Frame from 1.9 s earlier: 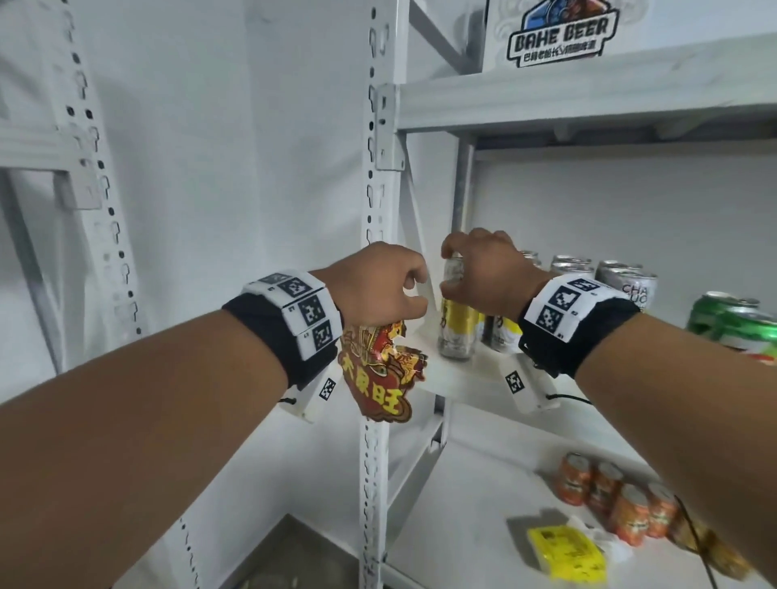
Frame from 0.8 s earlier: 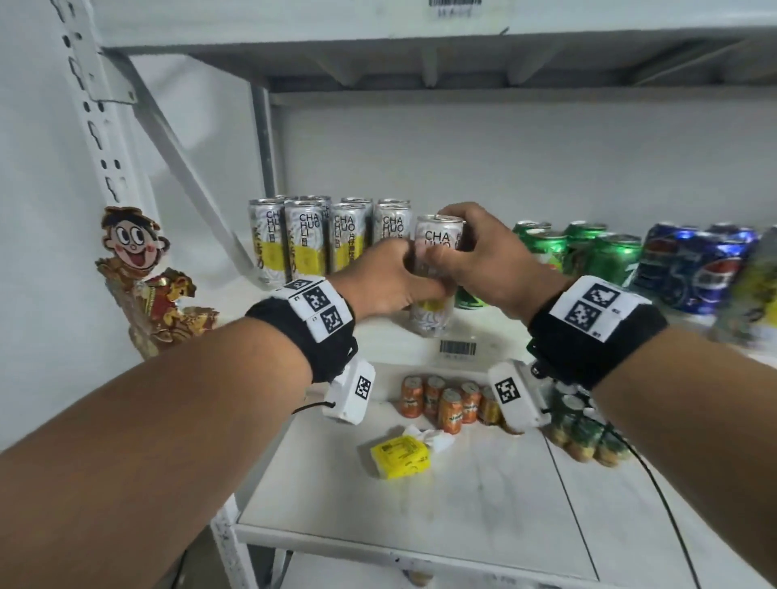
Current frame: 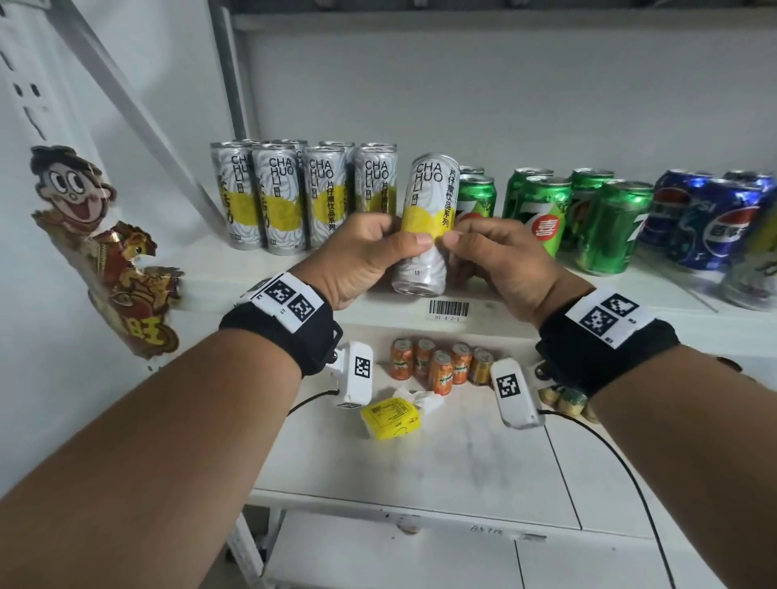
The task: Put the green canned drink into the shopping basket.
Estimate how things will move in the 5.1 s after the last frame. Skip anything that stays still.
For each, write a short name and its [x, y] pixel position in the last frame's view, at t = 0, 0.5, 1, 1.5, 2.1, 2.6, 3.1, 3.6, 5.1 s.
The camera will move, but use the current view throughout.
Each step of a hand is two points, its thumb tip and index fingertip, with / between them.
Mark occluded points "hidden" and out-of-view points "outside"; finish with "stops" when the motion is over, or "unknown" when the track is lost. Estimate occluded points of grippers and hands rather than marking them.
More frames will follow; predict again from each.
silver and yellow tea can: [426, 225] [426, 225] [426, 219] [435, 224] [436, 225] [441, 220] [417, 219] [456, 216] outside
silver and yellow tea can: [756, 259] [756, 259] [756, 259] [756, 259] [756, 259] [756, 259] [756, 259] [756, 259] outside
left hand: [427, 244]/[425, 241] [430, 226]/[423, 246] [435, 241]/[421, 236] [428, 277]/[421, 226] [433, 271]/[428, 225] [450, 267]/[440, 216] [436, 249]/[417, 206] [495, 212]/[466, 173] outside
right hand: [439, 239]/[442, 255] [427, 267]/[427, 249] [427, 288]/[424, 240] [441, 237]/[432, 218] [452, 241]/[444, 220] [438, 228]/[434, 211] [396, 198]/[431, 180] [488, 130]/[496, 144] outside

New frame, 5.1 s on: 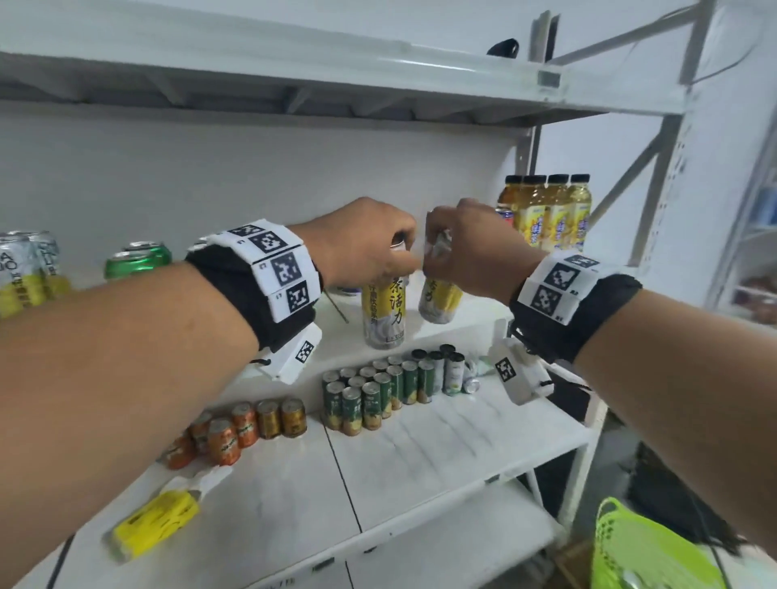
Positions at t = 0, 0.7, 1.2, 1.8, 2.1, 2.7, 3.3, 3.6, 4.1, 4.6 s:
silver and yellow tea can: [385, 300] [600, 452] [658, 481] hidden hidden hidden [638, 580] [638, 580] hidden hidden
silver and yellow tea can: [442, 284] [661, 471] [701, 490] hidden hidden hidden outside outside hidden hidden
left hand: [415, 259]/[406, 259] [622, 427]/[612, 420] [663, 473]/[651, 460] [650, 542]/[640, 529] [647, 587]/[641, 573] outside/[628, 588] [616, 472]/[605, 471] [574, 427]/[552, 421] [404, 428]/[359, 416] outside
right hand: [425, 267]/[431, 245] [645, 450]/[640, 431] [690, 478]/[682, 466] [690, 553]/[681, 543] outside outside [635, 467]/[629, 467] [600, 424]/[580, 416] [440, 418]/[412, 391] [48, 417]/[34, 379]

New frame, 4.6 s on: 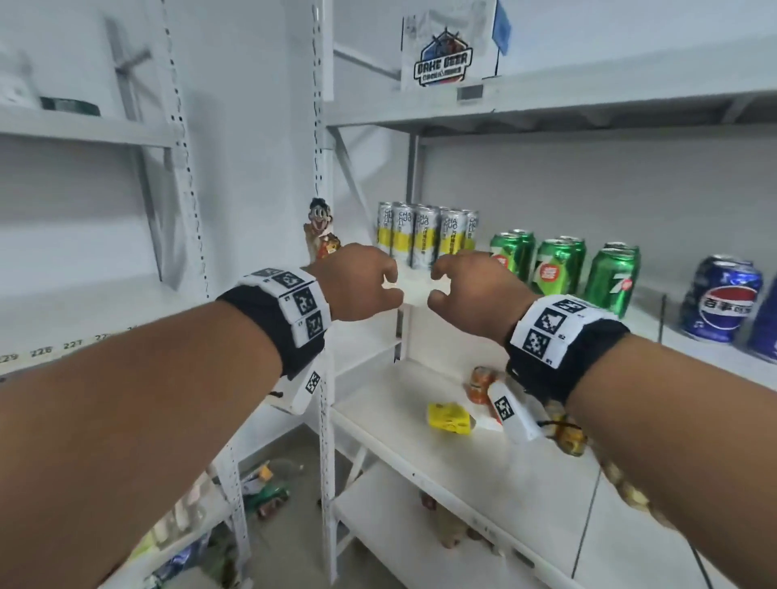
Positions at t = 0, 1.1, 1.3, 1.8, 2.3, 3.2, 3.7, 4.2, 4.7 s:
silver and yellow tea can: [385, 228] [383, 238] [379, 236] [375, 234] [411, 243] [489, 265] [483, 263] [482, 259] [482, 268]
left hand: [401, 291]/[390, 280] [352, 221]/[356, 217] [347, 221]/[352, 220] [349, 229]/[353, 224] [410, 248]/[416, 240] [471, 288]/[484, 277] [466, 283]/[481, 273] [467, 285]/[478, 266] [466, 293]/[479, 263]
right hand: [431, 293]/[435, 277] [366, 222]/[378, 209] [366, 221]/[377, 205] [357, 224]/[367, 208] [390, 212]/[404, 201] [473, 256]/[483, 266] [469, 264]/[476, 268] [468, 265]/[472, 266] [457, 273]/[477, 262]

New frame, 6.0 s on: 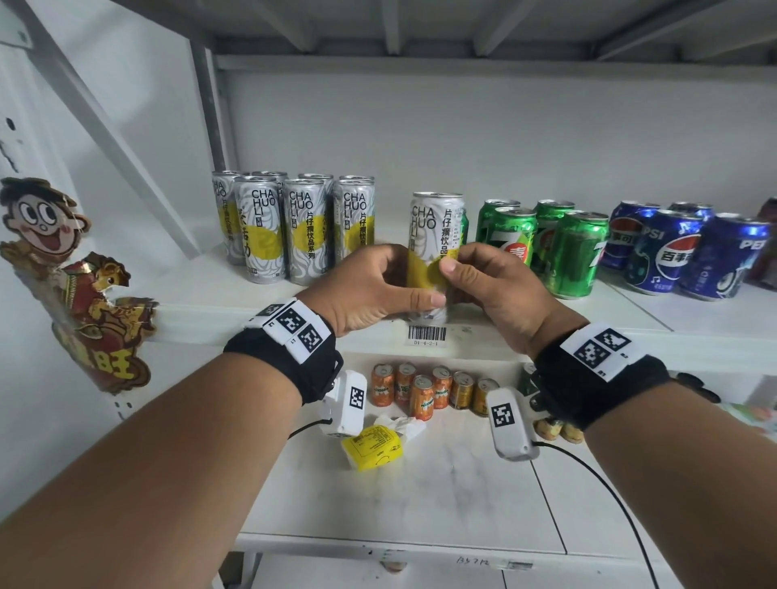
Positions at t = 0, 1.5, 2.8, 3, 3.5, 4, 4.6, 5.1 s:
silver and yellow tea can: [433, 256] [438, 254] [436, 252] [435, 253] [434, 248] [440, 244] [316, 232] [166, 227]
left hand: [443, 298]/[436, 272] [443, 303]/[439, 274] [439, 299]/[429, 269] [437, 295]/[430, 262] [441, 304]/[426, 254] [443, 294]/[434, 252] [319, 220]/[299, 174] [160, 198]/[139, 166]
right hand: [444, 265]/[439, 271] [438, 268]/[441, 265] [431, 277]/[445, 269] [439, 272]/[442, 266] [438, 279]/[437, 258] [441, 253]/[442, 251] [288, 180]/[316, 175] [171, 144]/[183, 142]

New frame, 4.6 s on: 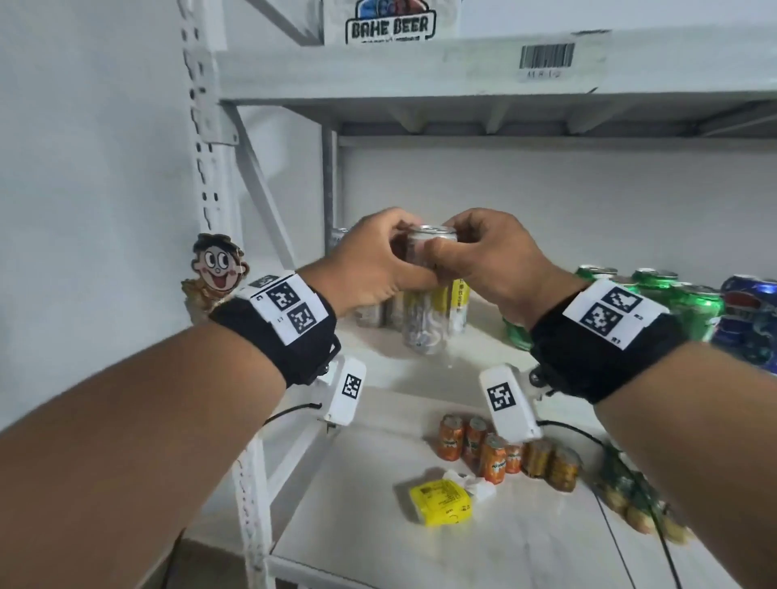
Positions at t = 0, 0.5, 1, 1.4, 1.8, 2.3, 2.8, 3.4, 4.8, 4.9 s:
silver and yellow tea can: [427, 289] [301, 275] [302, 284] [297, 281] [316, 279] [312, 276] [319, 273] stops
silver and yellow tea can: [340, 261] [340, 261] [342, 270] [339, 269] [336, 284] [332, 274] [357, 282] [502, 311] stops
left hand: [443, 283]/[424, 241] [308, 254]/[295, 229] [308, 265]/[297, 247] [308, 259]/[297, 239] [324, 242]/[320, 236] [311, 246]/[308, 224] [362, 296]/[362, 277] [512, 332]/[506, 314] [523, 358]/[497, 320] [529, 368]/[500, 321]
right hand: [419, 247]/[439, 243] [324, 214]/[330, 211] [328, 244]/[343, 237] [317, 238]/[321, 223] [316, 243]/[319, 235] [308, 237]/[312, 229] [330, 227]/[352, 218] [507, 293]/[503, 285] [509, 323]/[508, 307] [505, 324]/[504, 308]

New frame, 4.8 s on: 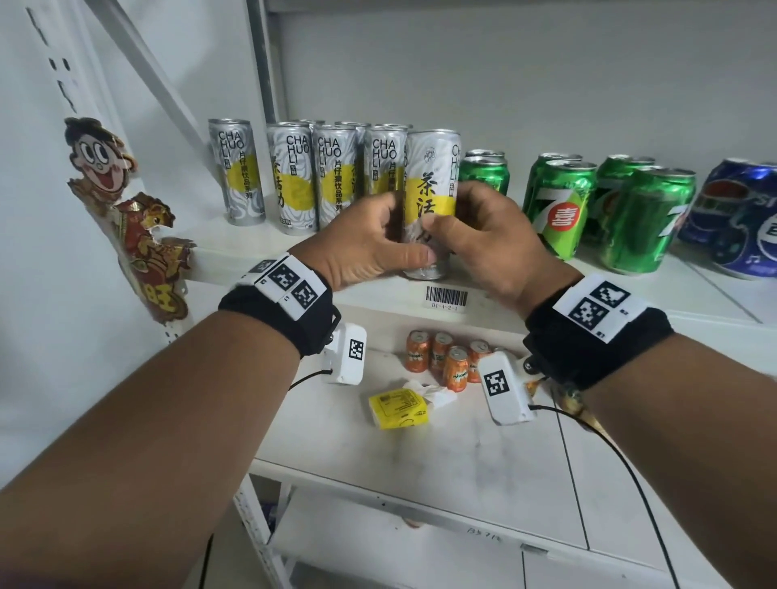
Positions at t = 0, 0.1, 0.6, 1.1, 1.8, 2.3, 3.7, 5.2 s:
left hand: [440, 256]/[428, 217] [444, 267]/[430, 218] [439, 265]/[440, 203] [432, 246]/[430, 207] [432, 238]/[431, 218] [428, 242]/[433, 219] [435, 252]/[429, 212] [427, 231]/[426, 221]
right hand: [428, 216]/[434, 200] [420, 216]/[428, 200] [417, 236]/[431, 199] [435, 190]/[421, 193] [428, 200]/[425, 202] [432, 206]/[438, 199] [435, 219]/[442, 198] [440, 205]/[445, 190]

